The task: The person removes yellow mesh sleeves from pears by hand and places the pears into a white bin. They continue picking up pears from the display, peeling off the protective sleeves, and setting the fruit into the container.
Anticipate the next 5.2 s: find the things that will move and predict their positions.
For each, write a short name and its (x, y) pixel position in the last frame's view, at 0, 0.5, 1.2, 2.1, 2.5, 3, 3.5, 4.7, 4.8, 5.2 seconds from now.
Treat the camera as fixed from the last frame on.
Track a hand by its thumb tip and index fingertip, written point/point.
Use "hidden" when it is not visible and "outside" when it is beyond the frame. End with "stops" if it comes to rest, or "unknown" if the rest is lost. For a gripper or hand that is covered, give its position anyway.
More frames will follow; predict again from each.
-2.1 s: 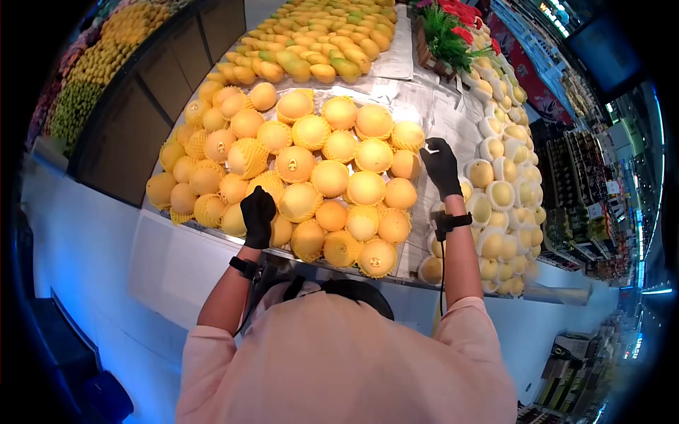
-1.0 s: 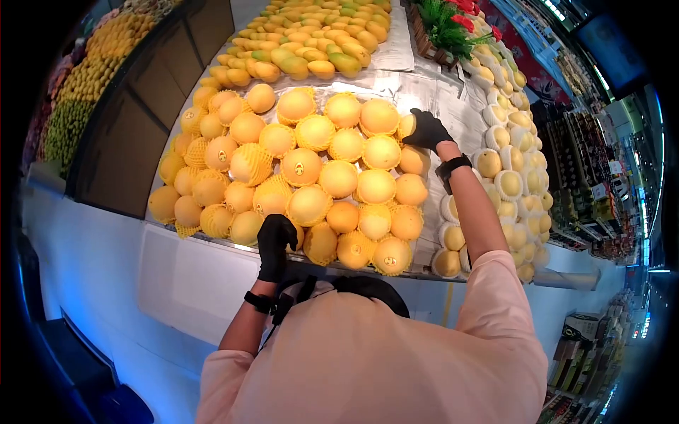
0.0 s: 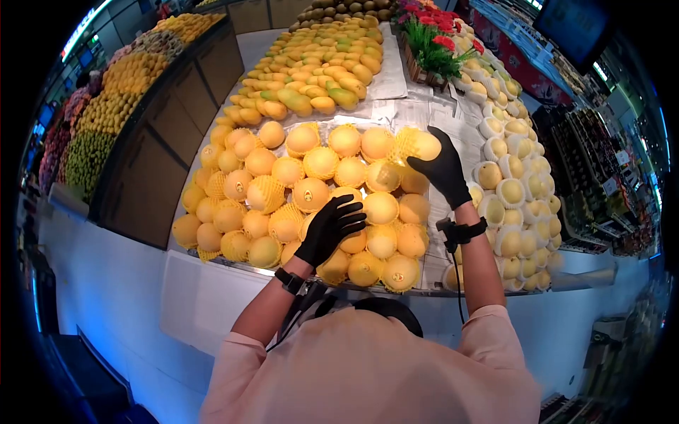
small pale yellow pear: (422, 146) (375, 192) (386, 199) (413, 207) (421, 226) (396, 246) (339, 273) (249, 314) (250, 311) (246, 301)
small yellow mesh sleeve: (404, 146) (360, 186) (359, 186) (364, 192) (361, 211) (344, 234) (302, 257) (203, 292) stops
left hand: (329, 200)/(352, 200) (350, 188)/(374, 182) (365, 205)/(371, 191) (360, 206)/(379, 193) (387, 236)/(389, 224) (381, 256)/(372, 236) (309, 286)/(304, 268) (258, 331)/(244, 301) (259, 327)/(243, 299) (257, 308)/(240, 295)
right hand: (409, 162)/(430, 129) (374, 216)/(400, 173) (374, 222)/(392, 181) (419, 219)/(407, 200) (413, 250)/(428, 201) (392, 269)/(398, 219) (345, 286)/(338, 254) (246, 321)/(250, 303) (249, 320)/(251, 300) (277, 319)/(276, 312)

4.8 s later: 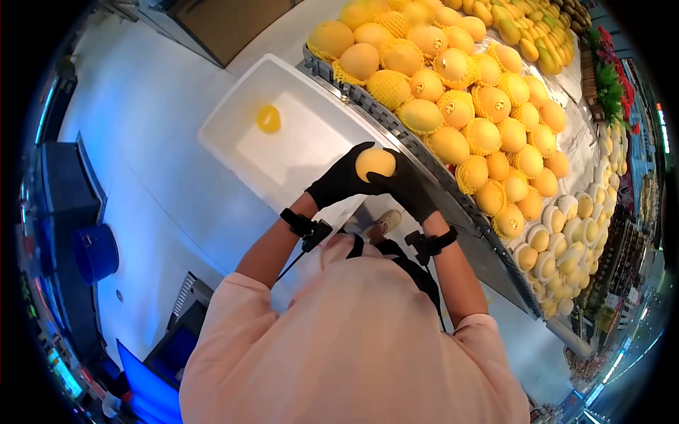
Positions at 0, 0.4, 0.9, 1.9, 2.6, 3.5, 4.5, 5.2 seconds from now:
small pale yellow pear: (376, 165) (336, 151) (349, 161) (351, 164) (359, 167) stops
left hand: (379, 189)/(374, 147) (345, 165)/(331, 142) (351, 175)/(347, 151) (345, 178)/(338, 152) (362, 154)/(363, 150) (493, 137)/(490, 142) (486, 102)/(485, 119) (475, 99)/(480, 115)
right hand: (370, 176)/(378, 154) (395, 191)/(392, 183) (369, 205)/(366, 191) (369, 201)/(361, 198) (434, 190)/(421, 189) (553, 209)/(547, 211) (569, 147)/(576, 137) (544, 116)/(556, 103)

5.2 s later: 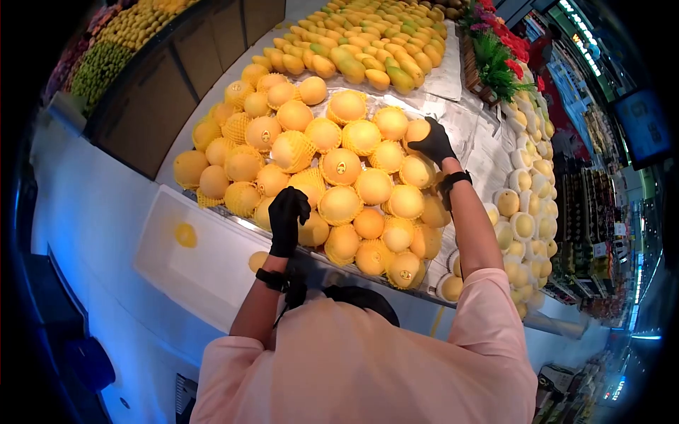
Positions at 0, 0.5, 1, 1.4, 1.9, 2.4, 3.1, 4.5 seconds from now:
large yellow pear with sticker: (419, 134) (428, 138) (454, 132) (452, 174) (436, 223) (441, 237) (436, 243) (278, 273)
wide yellow mesh sleeve: (414, 143) (423, 139) (452, 135) (453, 180) (409, 223) (418, 223) (396, 208) (215, 253)
left hand: (290, 190)/(304, 201) (304, 183)/(315, 198) (320, 176)/(330, 191) (396, 181)/(403, 174) (422, 205)/(437, 206) (439, 261)/(431, 215) (417, 245)/(410, 222) (205, 275)/(207, 265)
right hand: (409, 144)/(421, 121) (432, 133)/(433, 130) (471, 136)/(457, 127) (447, 195)/(460, 170) (431, 248)/(460, 203) (464, 246)/(444, 225) (444, 268)/(451, 227) (263, 296)/(267, 273)

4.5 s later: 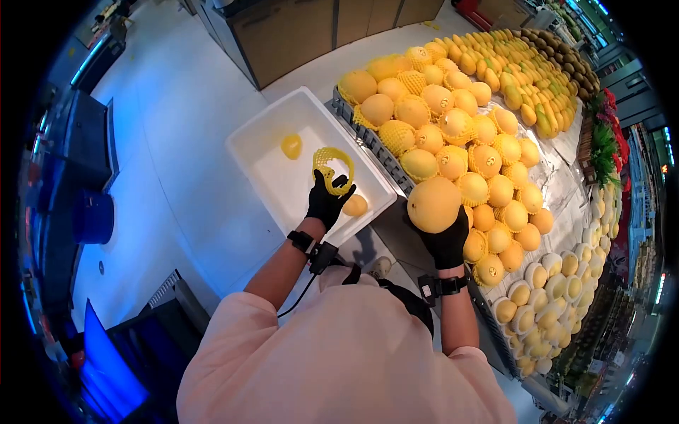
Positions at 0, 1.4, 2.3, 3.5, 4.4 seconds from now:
large yellow pear with sticker: (434, 205) (332, 175) (339, 181) (339, 178) (352, 182)
wide yellow mesh sleeve: (333, 170) (275, 166) stops
left hand: (336, 176)/(335, 171) (333, 171)/(336, 166) (347, 180)/(339, 174) (338, 183)/(328, 175) (359, 158)/(359, 151)
right hand: (411, 217)/(429, 198) (384, 211)/(380, 203) (371, 218)/(369, 213) (395, 214)/(387, 211) (518, 233)/(509, 228)

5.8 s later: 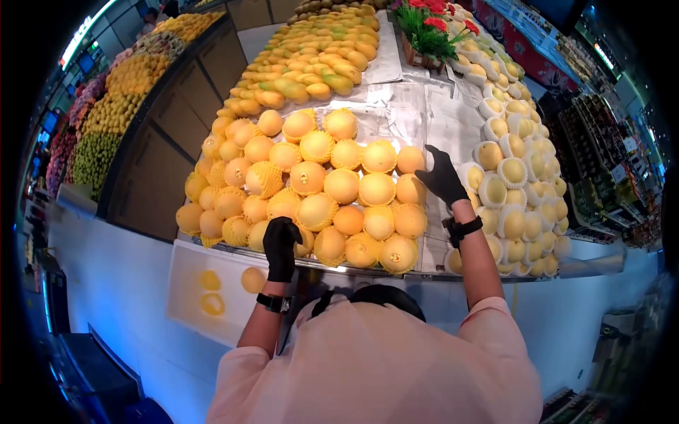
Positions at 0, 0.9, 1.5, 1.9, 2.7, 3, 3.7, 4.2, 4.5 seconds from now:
orange-yellow pear: (411, 160) (405, 156) (397, 168) (368, 181) (343, 193) (349, 198) (344, 196) (360, 201) (357, 227)
left hand: (277, 222)/(289, 222) (273, 223)/(284, 223) (307, 203)/(314, 211) (338, 201)/(343, 186) (357, 222)/(326, 175) (358, 227)/(334, 177) (339, 203)/(347, 188) (354, 208)/(362, 197) (353, 231)/(357, 217)
right hand: (418, 174)/(427, 147) (401, 167)/(408, 146) (398, 176)/(398, 158) (366, 195)/(379, 166) (364, 204)/(353, 194) (360, 209)/(355, 192) (385, 202)/(384, 182) (400, 216)/(391, 210) (397, 228)/(387, 226)

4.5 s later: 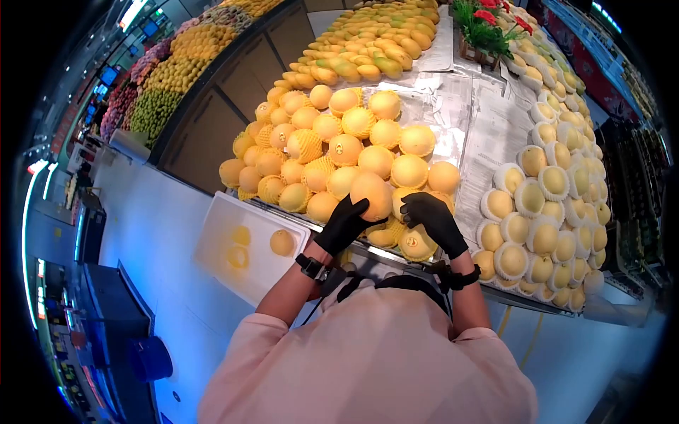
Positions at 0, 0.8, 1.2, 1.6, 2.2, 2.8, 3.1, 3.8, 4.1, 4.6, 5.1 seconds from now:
orange-yellow pear: (370, 196) (272, 236) (236, 249) (239, 242) (262, 231) stops
left hand: (364, 199)/(376, 189) (271, 238)/(279, 227) (236, 246)/(241, 243) (250, 240)/(247, 238) (273, 234)/(263, 233) (271, 234)/(260, 230) (263, 233)/(254, 233) (271, 216)/(269, 208) (288, 205)/(292, 195) (302, 188)/(315, 181) (298, 183)/(305, 177)
right hand: (412, 207)/(404, 203) (337, 225)/(333, 223) (305, 232)/(306, 234) (296, 236)/(297, 237) (303, 250)/(306, 250) (304, 247)/(307, 247) (302, 229)/(300, 229) (379, 197)/(373, 194) (429, 195)/(422, 190) (455, 189)/(449, 184) (415, 138)/(416, 127)

